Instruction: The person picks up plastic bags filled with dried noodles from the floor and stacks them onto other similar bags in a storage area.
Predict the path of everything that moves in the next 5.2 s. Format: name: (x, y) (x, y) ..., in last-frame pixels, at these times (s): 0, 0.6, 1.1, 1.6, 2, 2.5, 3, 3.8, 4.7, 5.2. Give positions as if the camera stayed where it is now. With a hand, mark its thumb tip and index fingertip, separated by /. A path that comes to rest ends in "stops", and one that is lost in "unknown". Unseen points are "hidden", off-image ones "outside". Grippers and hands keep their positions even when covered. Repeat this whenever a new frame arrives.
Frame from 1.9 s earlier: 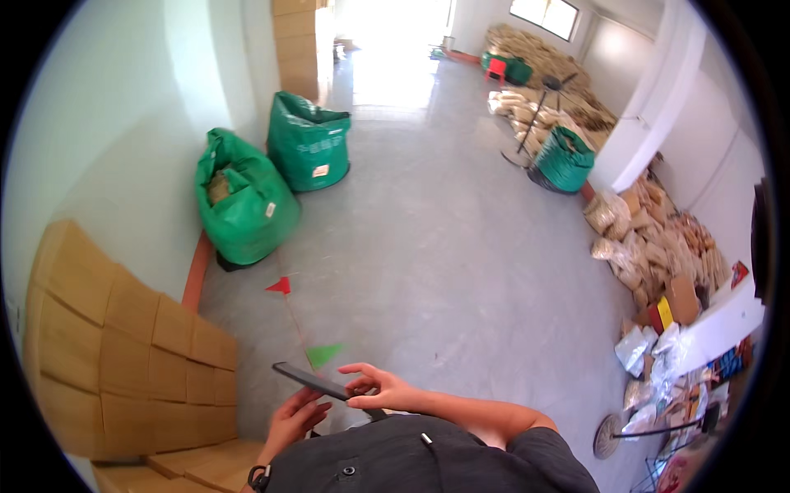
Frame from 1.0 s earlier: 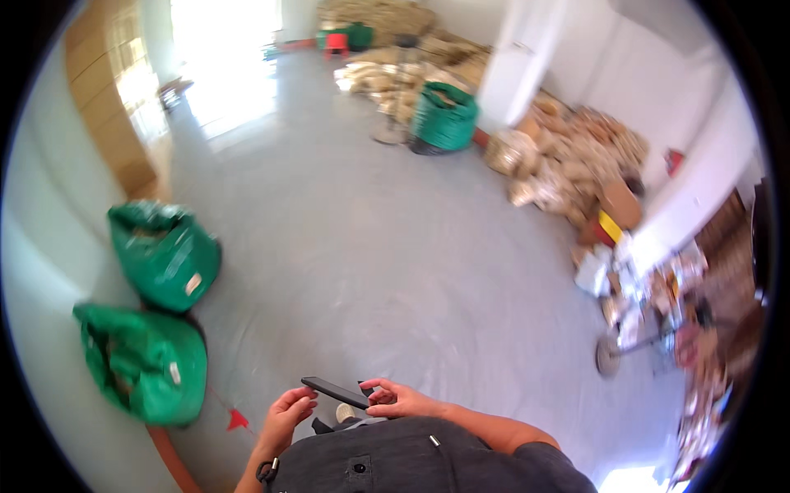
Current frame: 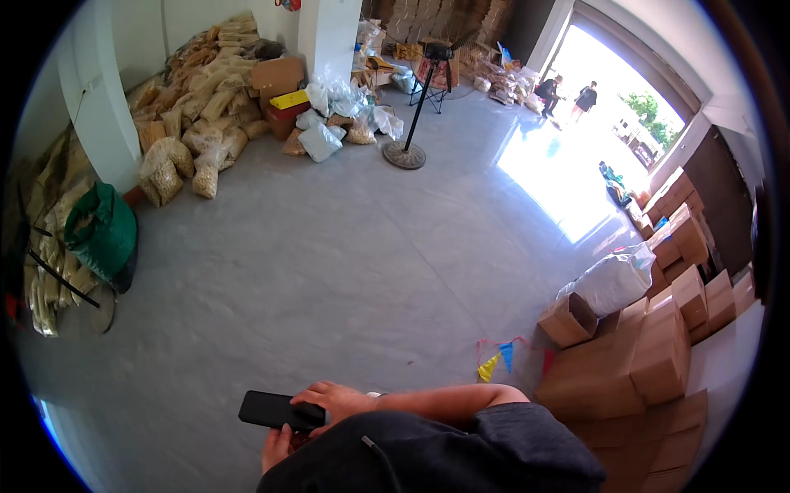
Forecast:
black smartphone: (281, 412) (148, 436) (103, 406) (68, 394) hidden hidden hidden hidden hidden hidden
left hand: (284, 424)/(289, 414) (220, 449)/(226, 440) (130, 430)/(146, 427) (90, 427)/(96, 424) unknown
right hand: (318, 432)/(295, 400) (221, 453)/(198, 413) (146, 413)/(141, 393) (99, 396)/(99, 393) (55, 388)/(57, 383) unknown

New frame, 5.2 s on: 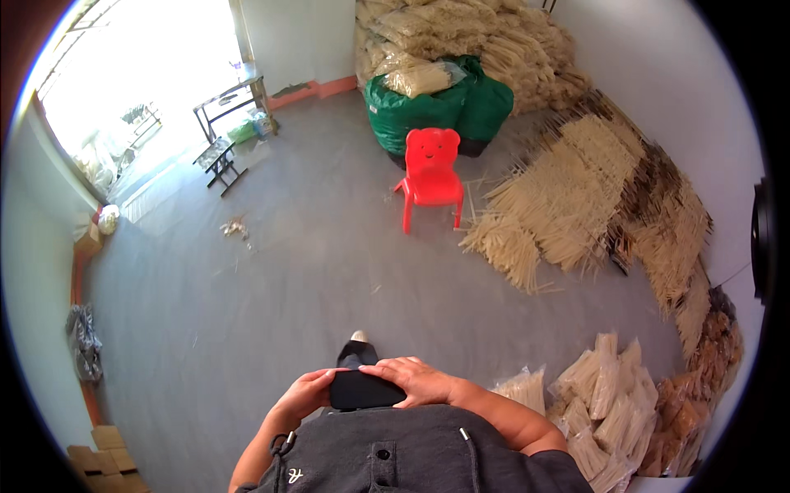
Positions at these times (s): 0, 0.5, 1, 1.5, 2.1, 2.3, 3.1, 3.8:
black smartphone: (367, 388) (400, 197) (421, 172) (421, 182) (451, 203) stops
small red plastic chair: (432, 176) (432, 176) (432, 176) (432, 176) (432, 176) (432, 176) (453, 209) (452, 175)
left hand: (333, 371)/(349, 373) (375, 184)/(383, 190) (406, 163)/(408, 168) (412, 172)/(410, 176) (425, 172)/(425, 172) (429, 133)/(434, 127) (439, 181)/(436, 179) (348, 132)/(346, 135)
right hand: (394, 408)/(365, 367) (434, 221)/(443, 211) (427, 245)/(435, 247) (393, 225)/(410, 236) (376, 228)/(391, 240) (381, 225)/(393, 235) (383, 241)/(388, 247) (437, 155)/(443, 158)

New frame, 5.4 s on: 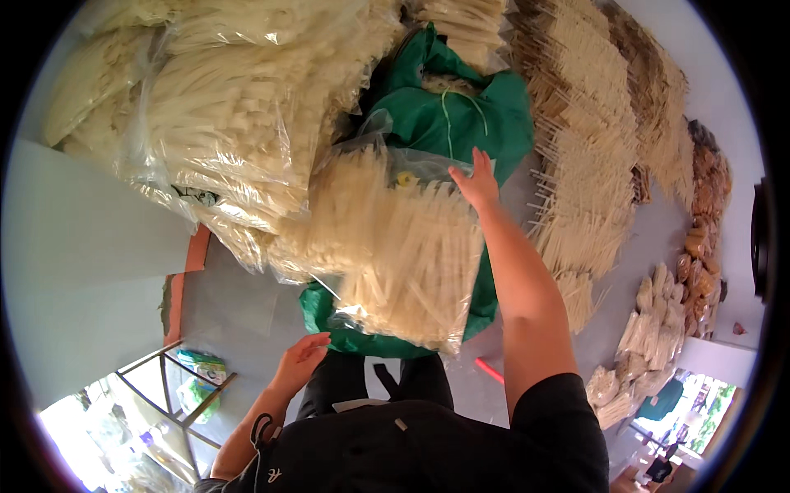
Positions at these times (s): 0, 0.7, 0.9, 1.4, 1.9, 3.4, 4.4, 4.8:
wide clear bag of dried noodles: (413, 256) (426, 279) (420, 310) (433, 331) (429, 355) (438, 319) stops
narrow clear bag of dried noodles: (331, 216) (331, 216) (331, 216) (331, 216) (331, 216) (328, 213) (315, 294) (363, 272)
left hand: (325, 349)/(328, 335) (323, 286)/(324, 267) (365, 248)/(361, 220) (384, 284)/(387, 290) (343, 323)/(351, 337) (345, 250)/(347, 272) (332, 424)/(338, 433) (322, 424)/(299, 432)
right hand: (456, 168)/(475, 155) (478, 275)/(479, 271) (451, 396)/(457, 393) (454, 408)/(458, 404) (481, 405)/(497, 386) (432, 338)/(430, 325) (372, 238)/(378, 236) (461, 211)/(458, 202)

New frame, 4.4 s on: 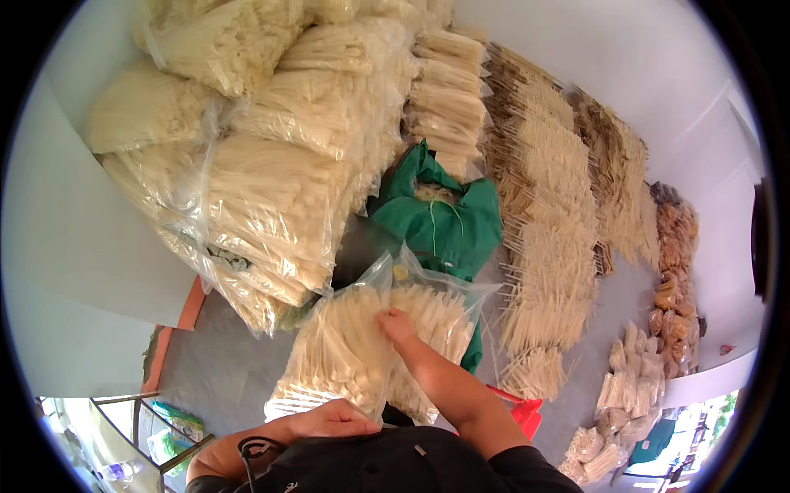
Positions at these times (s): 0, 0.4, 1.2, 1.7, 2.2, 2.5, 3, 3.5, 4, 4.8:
narrow clear bag of dried noodles: (339, 349) (388, 330) (352, 309) (342, 300) stops
left hand: (371, 427)/(372, 440) (365, 427)/(342, 440) (350, 370)/(337, 336) (346, 353)/(342, 338) (340, 362)/(329, 337) (317, 372)/(313, 356) (302, 426)/(302, 418) (322, 375)/(325, 368) (350, 385)/(354, 380) (346, 418)/(347, 416)
right hand: (375, 314)/(379, 313) (447, 291)/(444, 285) (460, 269)/(476, 241) (478, 345)/(482, 326) (436, 423)/(432, 414) (439, 417)/(434, 408) (423, 411)/(420, 403) (422, 438)/(421, 431) (417, 440)/(417, 434) (425, 432)/(422, 423)

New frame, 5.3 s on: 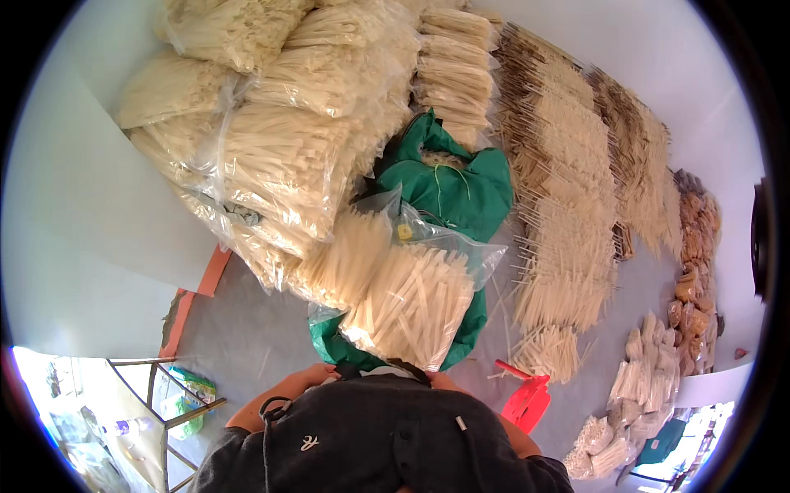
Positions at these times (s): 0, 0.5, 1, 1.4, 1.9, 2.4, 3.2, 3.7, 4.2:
wide clear bag of dried noodles: (413, 298) (413, 298) (413, 298) (412, 302) (398, 307) (392, 299) (392, 300) (325, 246) (353, 191)
left hand: (337, 376)/(336, 375) (365, 261)/(370, 225) (409, 261)/(421, 242) (263, 355)/(262, 351) (285, 370)/(285, 366) (293, 342)/(298, 335) (319, 277)/(346, 286) (327, 256)/(355, 277) (279, 190)/(301, 208)
right hand: (415, 383)/(412, 377) (408, 369)/(408, 365) (407, 368)/(410, 364) (456, 300)/(469, 303) (460, 283)/(457, 292) (454, 309)/(452, 318) (491, 398)/(470, 398) (153, 133)/(163, 108) (473, 357)/(475, 335)

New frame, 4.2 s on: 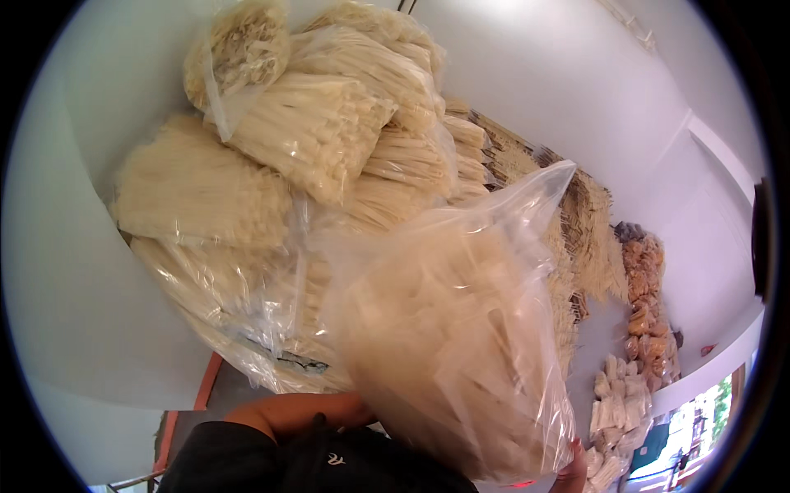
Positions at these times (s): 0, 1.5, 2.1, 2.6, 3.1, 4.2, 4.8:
wide clear bag of dried noodles: (457, 345) (390, 83) stops
narrow clear bag of dried noodles: (413, 383) (413, 383) (415, 378) (409, 373) (420, 376) (511, 378) (283, 175)
left hand: (435, 368)/(455, 380) (283, 46)/(295, 33) (453, 270)/(469, 250) (380, 269)/(395, 255) (382, 266)/(399, 251) (441, 367)/(451, 372) (327, 238)/(358, 236)
right hand: (571, 434)/(560, 423) (510, 368)/(505, 366) (414, 384)/(428, 384) (414, 357)/(428, 359) (429, 387)/(430, 390) (614, 359)/(613, 358) outside

